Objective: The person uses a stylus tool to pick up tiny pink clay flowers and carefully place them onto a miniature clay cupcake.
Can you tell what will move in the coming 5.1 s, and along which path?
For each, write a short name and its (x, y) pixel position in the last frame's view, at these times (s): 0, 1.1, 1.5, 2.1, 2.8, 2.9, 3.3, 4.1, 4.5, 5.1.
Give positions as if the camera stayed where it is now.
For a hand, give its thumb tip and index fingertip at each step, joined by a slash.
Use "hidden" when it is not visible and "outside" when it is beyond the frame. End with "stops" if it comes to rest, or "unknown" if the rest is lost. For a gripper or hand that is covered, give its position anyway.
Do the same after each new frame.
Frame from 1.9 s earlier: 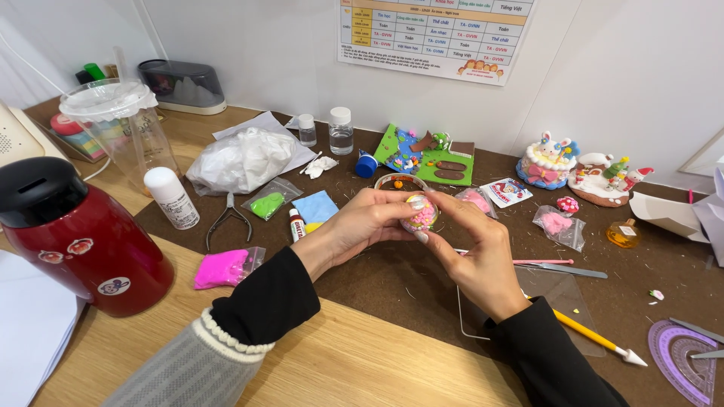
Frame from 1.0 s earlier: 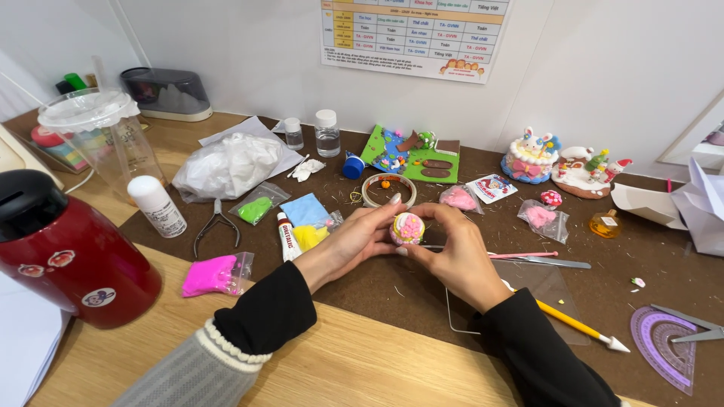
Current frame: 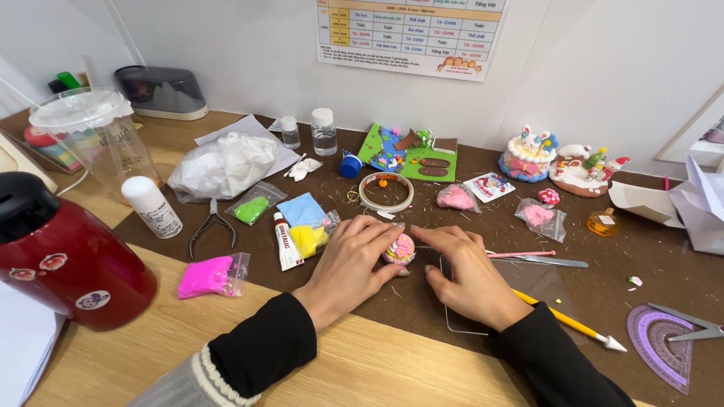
left hand: (400, 271)/(403, 230) (411, 279)/(396, 227) (409, 269)/(391, 222) (405, 268)/(396, 226) (405, 268)/(395, 228) (412, 271)/(400, 228) (412, 270)/(401, 226) stops
right hand: (430, 271)/(412, 234) (439, 283)/(410, 231) (445, 285)/(415, 224) (442, 291)/(417, 233) (450, 281)/(413, 228) (447, 281)/(412, 230) (448, 282)/(409, 227) (457, 275)/(415, 233) (457, 276)/(403, 240) (474, 275)/(431, 215)

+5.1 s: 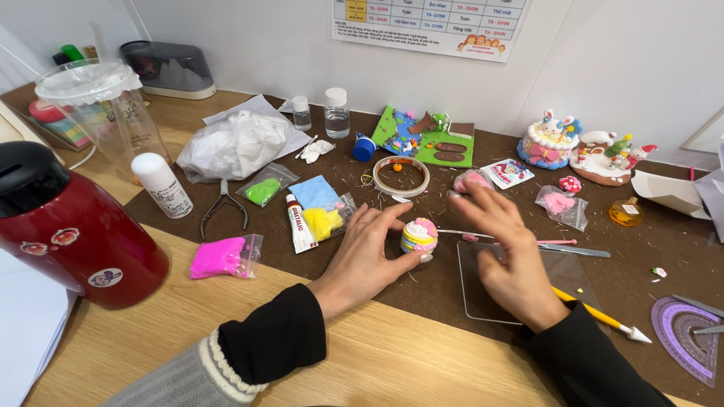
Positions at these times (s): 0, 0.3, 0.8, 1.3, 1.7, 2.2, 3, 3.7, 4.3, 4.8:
miniature clay cupcake: (419, 237) (420, 233) (416, 228) (417, 222) (415, 221) (417, 222) (430, 222) (435, 228) (433, 241) (430, 240)
left hand: (424, 256)/(413, 207) (422, 257)/(412, 204) (424, 247)/(407, 198) (425, 240)/(403, 195) (426, 242)/(402, 191) (430, 242)/(400, 190) (432, 239)/(414, 186) (432, 248)/(426, 192) (440, 268)/(441, 221) (441, 267)/(438, 221)
right hand: (493, 262)/(451, 199) (479, 269)/(436, 208) (475, 266)/(443, 210) (472, 270)/(438, 211) (465, 278)/(436, 209) (457, 286)/(433, 210) (476, 263)/(454, 202) (497, 242)/(480, 216) (477, 239)/(466, 235) (463, 244)/(453, 238)

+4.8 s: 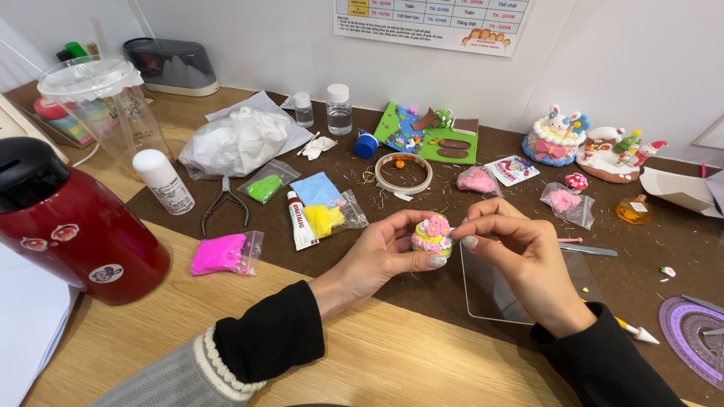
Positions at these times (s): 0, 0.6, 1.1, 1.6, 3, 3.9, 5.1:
miniature clay cupcake: (432, 237) (431, 236) (431, 237) (432, 242) (411, 238) stops
yellow sculpting tool with white tips: (623, 324) (623, 324) (623, 324) (623, 324) (623, 324) (593, 269) (654, 283)
short pink clay strip: (475, 236) (475, 236) (475, 236) (475, 236) (534, 240) hidden hidden
left hand: (443, 265)/(440, 219) (442, 263)/(440, 217) (442, 263)/(440, 217) (434, 267)/(441, 224) (531, 224)/(541, 241) (529, 252)/(509, 254) (515, 331)/(489, 246)
right hand: (466, 241)/(456, 236) (469, 240)/(460, 231) (468, 241)/(459, 234) (521, 210)/(511, 201) (530, 249)/(532, 227) (590, 268)/(590, 266) (523, 313)/(493, 275)

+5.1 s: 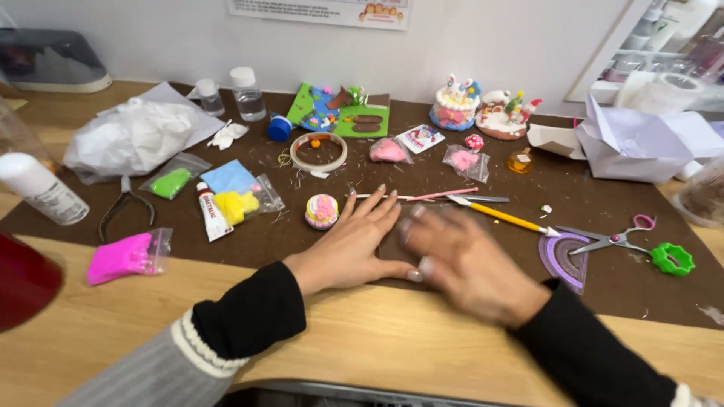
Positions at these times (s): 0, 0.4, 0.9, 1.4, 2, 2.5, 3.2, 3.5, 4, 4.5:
yellow sculpting tool with white tips: (502, 216) (502, 216) (502, 216) (502, 216) (502, 216) (502, 216) (492, 211) (503, 207) (499, 224) (460, 255)
left hand: (419, 279)/(396, 209) (423, 282)/(397, 212) (419, 271)/(403, 203) (420, 274)/(405, 201) (420, 272)/(405, 198) (419, 268)/(417, 224) (433, 259)/(423, 227) (418, 243)/(419, 223) (402, 237)/(418, 228) (400, 239)/(419, 229)
right hand: (426, 262)/(400, 234) (428, 250)/(412, 233) (415, 273)/(396, 243) (428, 247)/(408, 222) (427, 246)/(409, 223) (500, 201)/(491, 190) (504, 222)/(495, 207) (507, 206)/(483, 189) (481, 214)/(470, 201) (450, 250)/(443, 248)

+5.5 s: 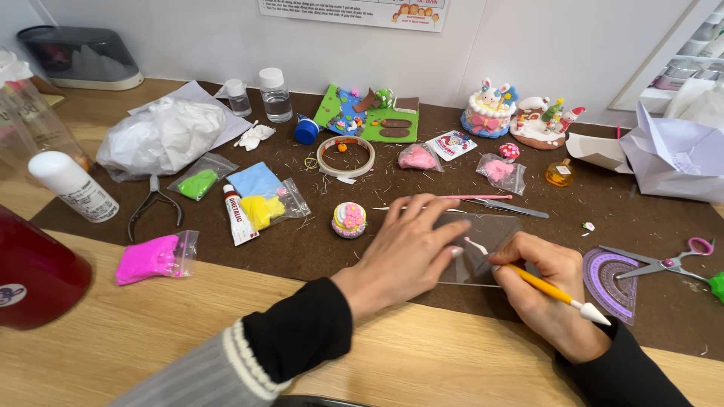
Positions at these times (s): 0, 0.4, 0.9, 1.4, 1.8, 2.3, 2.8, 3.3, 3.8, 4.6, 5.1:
yellow sculpting tool with white tips: (537, 283) (569, 286) (509, 288) (508, 296) (521, 285) (575, 258) (515, 281) (509, 279) (508, 280) (545, 284) (549, 287)
tiny pink clay ball: (467, 240) hidden hidden hidden hidden (488, 235) stops
tiny pink clay ball: hidden hidden hidden hidden hidden hidden hidden hidden hidden (470, 233) (461, 250)
left hand: (458, 251)/(468, 226) (467, 260)/(474, 236) (443, 255)/(443, 233) (444, 255)/(442, 235) (443, 255)/(441, 234) (442, 247)/(440, 244) (441, 245)/(439, 242) (434, 250)/(439, 243) (434, 250)/(439, 243) (433, 239)/(432, 237) (451, 263)/(465, 239)
right hand: (500, 264)/(497, 272) (531, 260)/(520, 260) (478, 271)/(478, 256) (481, 273)/(482, 259) (495, 259)/(496, 253) (550, 225)/(534, 198) (480, 260)/(481, 264) (473, 259)/(473, 259) (475, 259)/(474, 264) (505, 260)/(508, 261) (519, 253)/(514, 247)

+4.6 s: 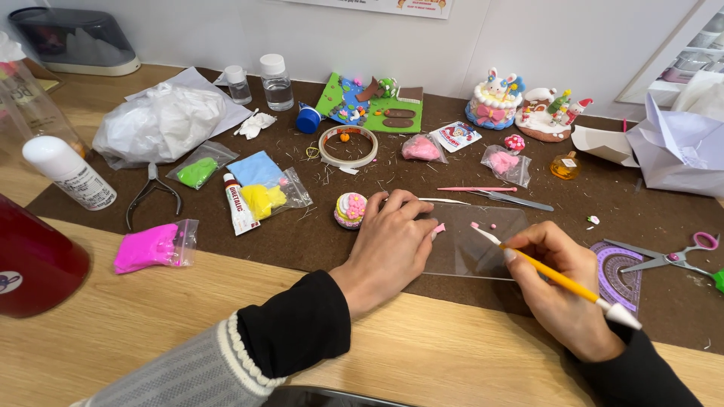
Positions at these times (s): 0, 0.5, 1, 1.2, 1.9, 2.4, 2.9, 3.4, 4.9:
yellow sculpting tool with white tips: (554, 276) (562, 279) (522, 289) (523, 292) (523, 289) (532, 281) (530, 268) (596, 248) (509, 265)
tiny pink clay ball: (474, 225) (465, 241) hidden hidden hidden hidden hidden (482, 231) hidden
left hand: (437, 231)/(436, 228) (456, 254)/(470, 230) (442, 242)/(443, 220) (442, 242)/(443, 219) (442, 242)/(442, 221) (443, 241)/(443, 210) (443, 242)/(440, 223) stops
right hand: (509, 252)/(512, 253) (524, 245)/(519, 239) (489, 261)/(492, 264) (485, 272)/(490, 267) (491, 264)/(492, 254) (500, 264)/(493, 256) (498, 253)/(485, 242) (585, 210)/(540, 188) (473, 238)/(481, 262)

